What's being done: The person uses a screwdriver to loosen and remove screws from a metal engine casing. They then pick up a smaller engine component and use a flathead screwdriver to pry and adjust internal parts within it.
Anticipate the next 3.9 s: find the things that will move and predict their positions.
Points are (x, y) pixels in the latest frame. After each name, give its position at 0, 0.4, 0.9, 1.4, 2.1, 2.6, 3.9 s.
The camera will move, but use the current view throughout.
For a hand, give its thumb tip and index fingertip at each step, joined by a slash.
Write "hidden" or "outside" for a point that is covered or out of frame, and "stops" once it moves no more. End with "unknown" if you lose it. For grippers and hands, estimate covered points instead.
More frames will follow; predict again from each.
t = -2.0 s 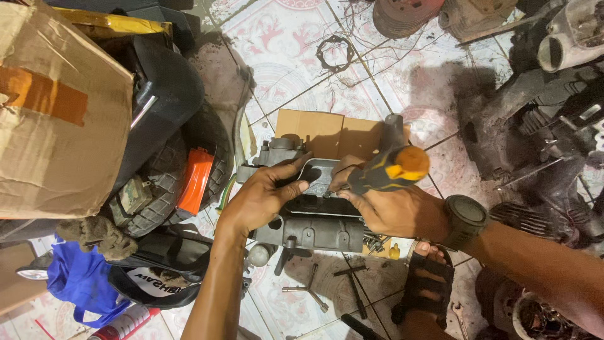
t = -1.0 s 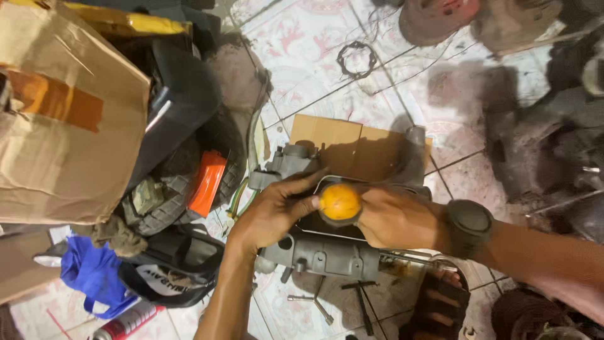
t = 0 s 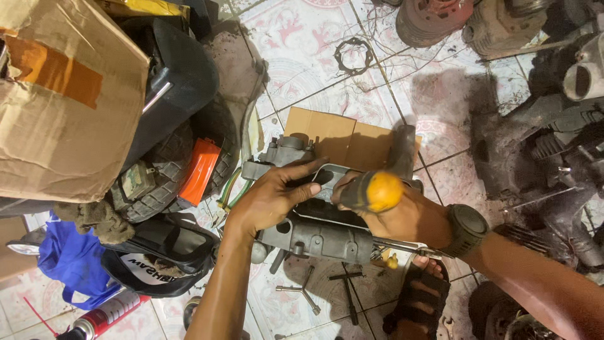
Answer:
orange and black handled screwdriver: (370, 193) (358, 175) (350, 191) (354, 182) (362, 195) (367, 192) (343, 172)
right hand: (339, 197)/(345, 185) (348, 203)/(334, 192) (344, 207)/(344, 205) (346, 202)/(341, 205) (344, 205)/(344, 208) (340, 206)/(336, 207) (338, 204)/(341, 206)

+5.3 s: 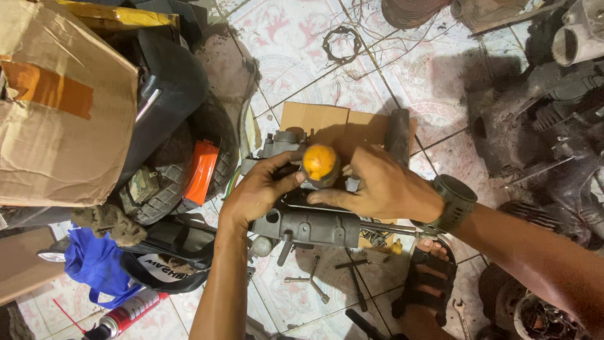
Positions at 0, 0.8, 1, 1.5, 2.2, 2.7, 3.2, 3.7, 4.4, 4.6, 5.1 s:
orange and black handled screwdriver: (320, 165) (318, 170) (325, 179) (317, 176) (316, 182) (318, 197) (316, 198) (323, 186) (317, 194) (318, 193) (334, 201)
large grey metal engine casing: (317, 206) (315, 207) (315, 209) (316, 210) (316, 215) (307, 214) stops
right hand: (322, 197)/(314, 171) (333, 202)/(322, 189) (322, 204)/(312, 175) (321, 209)/(307, 146) (309, 215)/(317, 173) (312, 232)/(316, 194) (326, 228)/(324, 206) (314, 215)/(342, 188) (314, 213)/(337, 198) (321, 217)/(342, 208) (315, 219)/(305, 179)

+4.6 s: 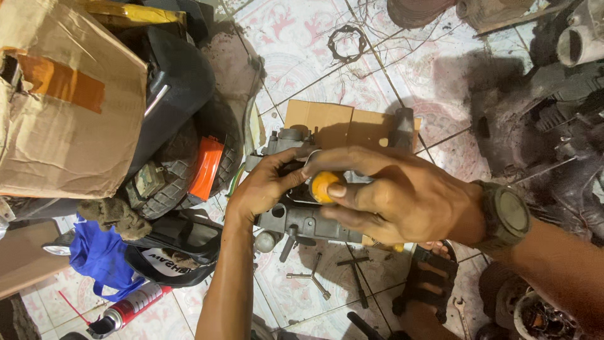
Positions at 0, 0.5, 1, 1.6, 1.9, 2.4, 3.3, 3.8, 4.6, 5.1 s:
orange and black handled screwdriver: (326, 187) (341, 196) (355, 199) (334, 186) (336, 181) (361, 169) (354, 153) (344, 153) (360, 163) (335, 172)
large grey metal engine casing: (311, 208) (310, 208) (297, 203) (277, 189) (263, 182) (286, 145) (280, 143) (279, 147) (300, 168) (293, 172)
left hand: (309, 172)/(317, 152) (308, 174)/(315, 151) (310, 172)/(318, 151) (311, 172)/(319, 152) (307, 166)/(320, 153) (307, 164)/(319, 152) (305, 167)/(316, 150) (306, 169)/(318, 153) (327, 248)/(297, 163) (325, 245)/(301, 187)
right hand: (328, 211)/(349, 201) (322, 213)/(313, 172) (337, 220)/(330, 207) (303, 181)/(315, 191) (314, 193)/(314, 198) (343, 181)/(336, 182) (332, 159)/(334, 173) (322, 158)/(331, 172) (333, 165)/(343, 180) (307, 174)/(310, 185)

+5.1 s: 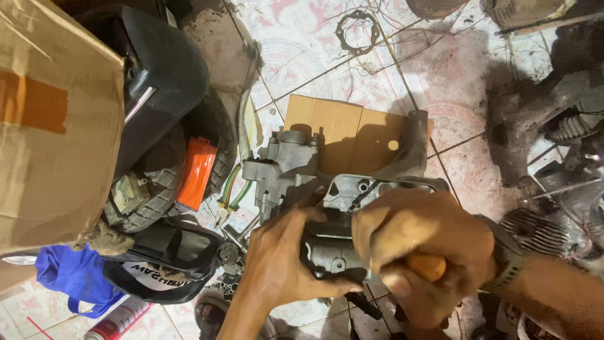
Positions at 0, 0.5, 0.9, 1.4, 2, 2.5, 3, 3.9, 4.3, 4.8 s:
orange and black handled screwdriver: (423, 263) (434, 265) (419, 250) (411, 292) (350, 238) (363, 280) outside outside outside (314, 317)
large grey metal engine casing: (332, 222) (330, 230) (323, 234) (322, 238) outside outside hidden hidden hidden hidden
left hand: (352, 286)/(320, 214) (357, 288)/(324, 214) (356, 287)/(326, 211) (357, 288)/(324, 214) (330, 277)/(303, 226) (291, 295)/(293, 263) outside/(248, 309) (270, 284)/(281, 281) (301, 303)/(306, 301) (307, 304)/(306, 297)
right hand: (388, 268)/(378, 268) (401, 237)/(402, 245) (380, 249)/(373, 262) (377, 287)/(367, 274) (344, 221)/(345, 202) (354, 265)/(353, 238) outside outside/(324, 336) outside (318, 339)/(327, 323)

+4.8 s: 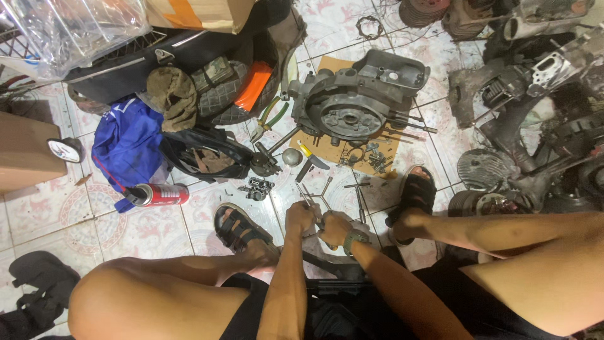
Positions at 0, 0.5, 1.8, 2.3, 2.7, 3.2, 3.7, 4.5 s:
orange and black handled screwdriver: (318, 217) (324, 228) (335, 239) stops
large grey metal engine casing: (355, 100) (355, 100) (355, 100) (355, 100) (442, 23) (399, 33) (400, 25) (403, 30)
left hand: (313, 208)/(310, 209) (309, 216)/(302, 210) (311, 201)/(307, 198) (313, 136)/(299, 133) (321, 87)/(311, 80) (314, 60)/(307, 61) (313, 29)/(295, 36) (328, 20)/(304, 28)
right hand: (319, 236)/(326, 229) (327, 240)/(334, 232) (339, 208)/(342, 209) (396, 141)/(390, 147) (418, 115)/(402, 126) (362, 141)/(374, 131) (347, 135)/(361, 129) (336, 142)/(350, 122)

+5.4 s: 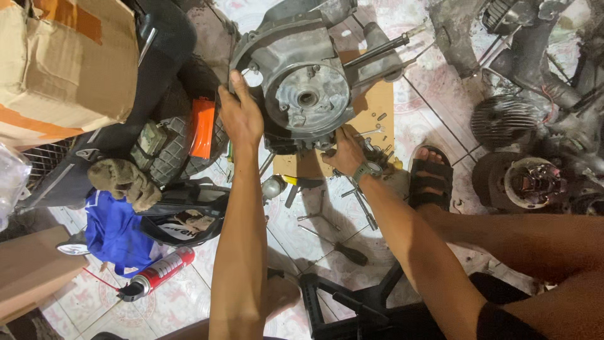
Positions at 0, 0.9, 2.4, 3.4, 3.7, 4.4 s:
large grey metal engine casing: (302, 80) (267, 117) stops
small metal gear selector housing: (242, 215) (242, 215) (247, 204) (188, 326) (173, 325) outside
left hand: (232, 72)/(224, 86) (211, 209)/(217, 206) (254, 196)/(256, 207) (209, 288)/(229, 274) (197, 297)/(218, 281) (200, 307)/(215, 286)
right hand: (326, 156)/(335, 128) (326, 174)/(335, 157) (322, 208)/(321, 201) (299, 225)/(288, 200) (275, 226)/(274, 215) (285, 226)/(288, 219)

